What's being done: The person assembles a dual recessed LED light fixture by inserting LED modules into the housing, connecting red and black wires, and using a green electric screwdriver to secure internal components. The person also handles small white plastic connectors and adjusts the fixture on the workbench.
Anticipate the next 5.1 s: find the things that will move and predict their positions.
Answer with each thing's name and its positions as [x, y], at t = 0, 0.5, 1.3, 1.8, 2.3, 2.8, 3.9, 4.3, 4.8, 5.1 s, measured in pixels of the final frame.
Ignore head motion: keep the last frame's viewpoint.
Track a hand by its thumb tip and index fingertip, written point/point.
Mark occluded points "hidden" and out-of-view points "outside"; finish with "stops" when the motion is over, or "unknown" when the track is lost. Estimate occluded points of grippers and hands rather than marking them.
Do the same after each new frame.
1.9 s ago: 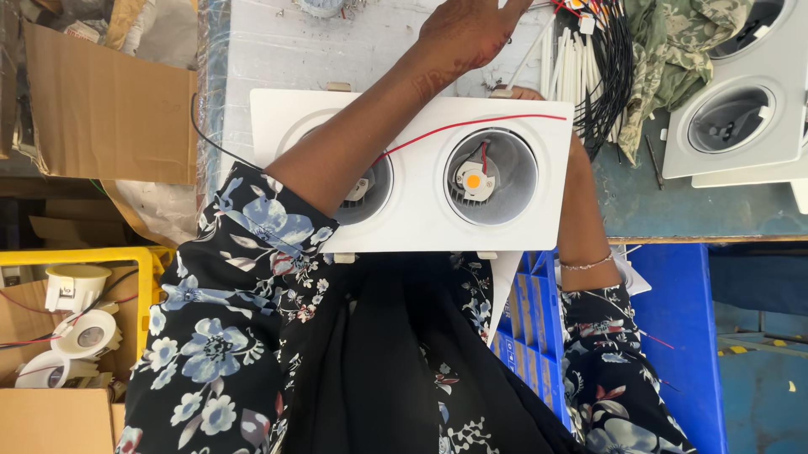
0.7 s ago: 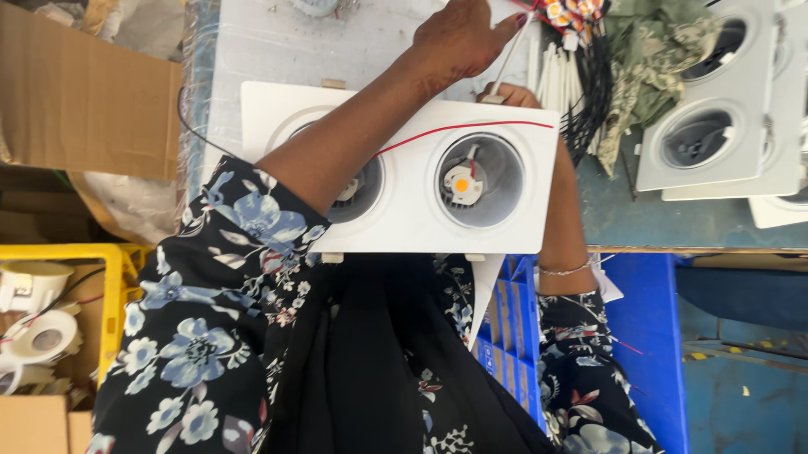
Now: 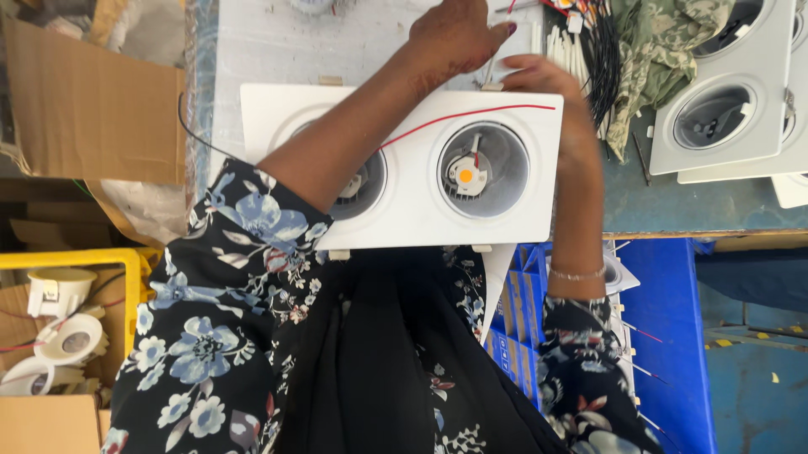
white dual recessed LED light fixture: [403, 165] [385, 168] [393, 162] [388, 166] [391, 167] [391, 165] [390, 167] [395, 162] [400, 164] [403, 162]
thin white wire sleeve: [489, 68] [490, 64] [493, 55] [493, 55] [493, 55] [493, 55] [493, 55] [493, 55] [493, 55] [506, 37]
left hand: [511, 26]/[479, 11] [485, 63]/[484, 47] [459, 192]/[447, 147] [457, 198]/[431, 204] [448, 199]/[424, 204] [443, 190]/[437, 175] [452, 173]/[444, 169] [446, 176]/[434, 183] [460, 174]/[440, 185] [460, 176]/[444, 181]
right hand: [533, 74]/[520, 61] [481, 164]/[477, 156] [466, 173]/[463, 152] [462, 179]/[464, 155] [469, 180]/[466, 158] [471, 181]/[466, 158] [471, 182]/[465, 159] [530, 133]/[510, 122] [490, 92]/[463, 86] [486, 92]/[464, 83]

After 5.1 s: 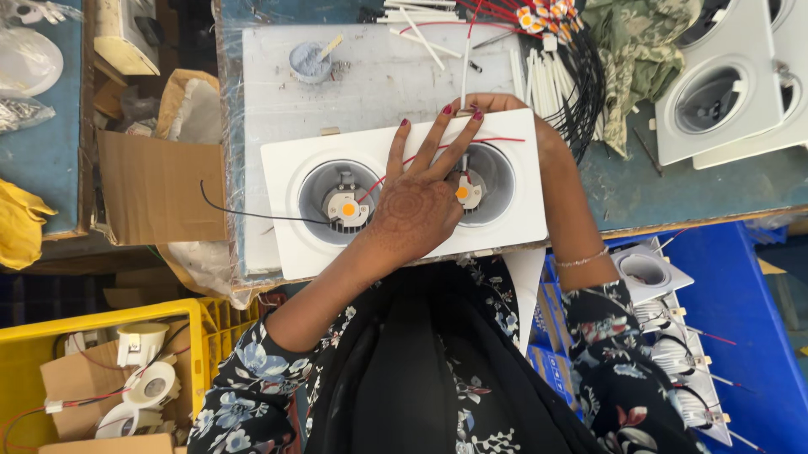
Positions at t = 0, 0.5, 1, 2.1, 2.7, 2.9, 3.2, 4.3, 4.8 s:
small black wire clamp: [475, 67] [475, 67] [475, 67] [469, 71] [502, 155] [482, 171] [477, 175] hidden hidden
left hand: [457, 197]/[444, 204] [452, 200]/[451, 181] [447, 199]/[449, 178] [450, 166]/[463, 160] [470, 172]/[471, 149] [475, 180]/[474, 169] [472, 184]/[469, 178] [467, 178]/[463, 180] [463, 180]/[460, 179]
right hand: [474, 119]/[454, 115] [462, 121]/[449, 122] [461, 126]/[452, 130] [479, 76]/[484, 71] [525, 152]/[521, 147] [501, 172]/[498, 165] [493, 175]/[493, 169] unknown

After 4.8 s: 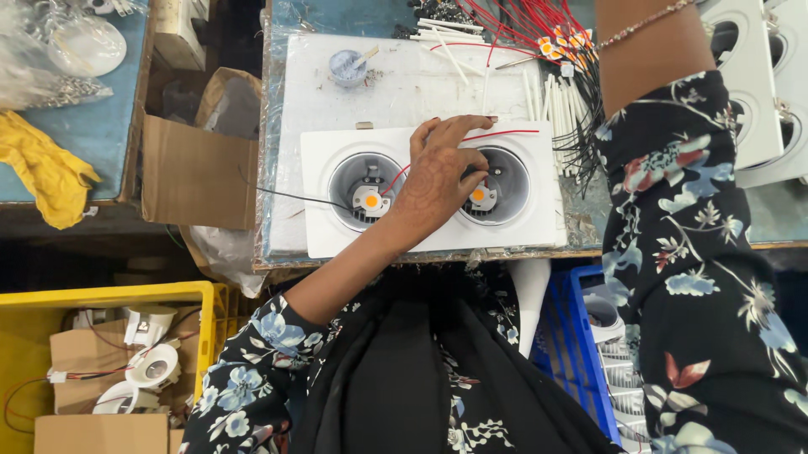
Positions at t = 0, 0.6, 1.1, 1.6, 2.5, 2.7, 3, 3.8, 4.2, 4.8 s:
white dual recessed LED light fixture: [432, 187] [432, 187] [429, 190] [433, 185] [428, 187] [426, 188] [427, 187] [422, 188] [446, 186] [449, 184]
green electric screwdriver: hidden [672, 83] [658, 109] [660, 109] [643, 110] [648, 113] [635, 102] [654, 96] [620, 98] [611, 121]
left hand: [485, 179]/[482, 178] [485, 177]/[479, 174] [476, 169]/[471, 174] [477, 172]/[473, 176] [477, 174]/[472, 176] [476, 175]/[471, 176] [474, 175]/[470, 178] [473, 177]/[476, 179] [475, 191]/[474, 192] [478, 192]/[479, 191]

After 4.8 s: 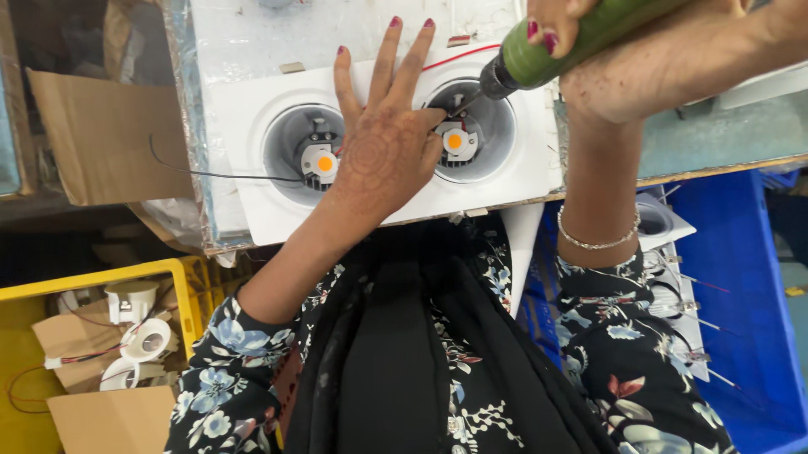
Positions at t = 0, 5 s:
left hand: [436, 139]/[437, 136] [423, 142]/[414, 146]
right hand: [747, 25]/[583, 21] outside

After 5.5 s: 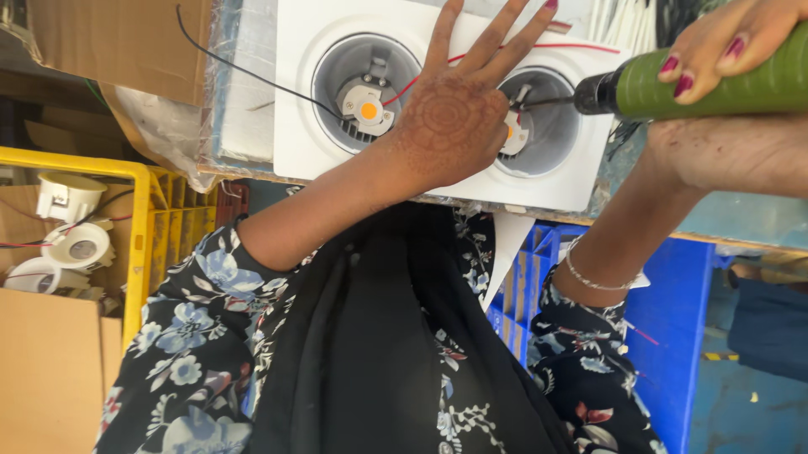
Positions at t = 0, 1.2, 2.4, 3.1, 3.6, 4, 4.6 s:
white dual recessed LED light fixture: [448, 101] [450, 105] [462, 92] [504, 83] [655, 137] [527, 113] [522, 99]
green electric screwdriver: [720, 79] [685, 76] [723, 2] hidden hidden hidden hidden
left hand: [495, 118]/[475, 128] [507, 120]/[487, 122] [485, 98]/[528, 26] [427, 212]/[398, 178] [547, 142]/[541, 62] [415, 152]/[402, 81] [398, 142]/[393, 42]
right hand: outside/[745, 54] [785, 103]/[724, 59] outside [608, 145]/[605, 134] [693, 203]/[684, 191] [618, 151]/[611, 137] [613, 119]/[601, 111]

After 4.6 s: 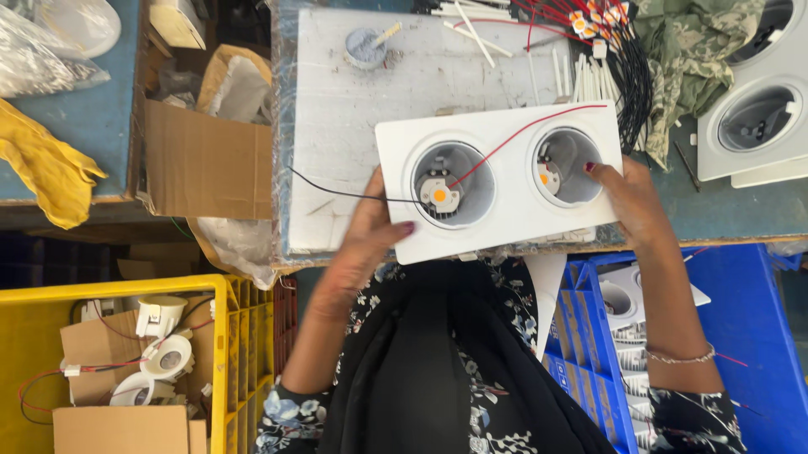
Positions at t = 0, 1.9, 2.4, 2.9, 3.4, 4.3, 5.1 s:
green electric screwdriver: hidden hidden [640, 65] [590, 70] [584, 68] [564, 78] [536, 71]
left hand: [414, 227]/[399, 158] [428, 220]/[396, 150] [424, 216]/[390, 147] [422, 216]/[390, 145] [421, 214]/[389, 144] [422, 214]/[385, 144] [421, 213]/[386, 138]

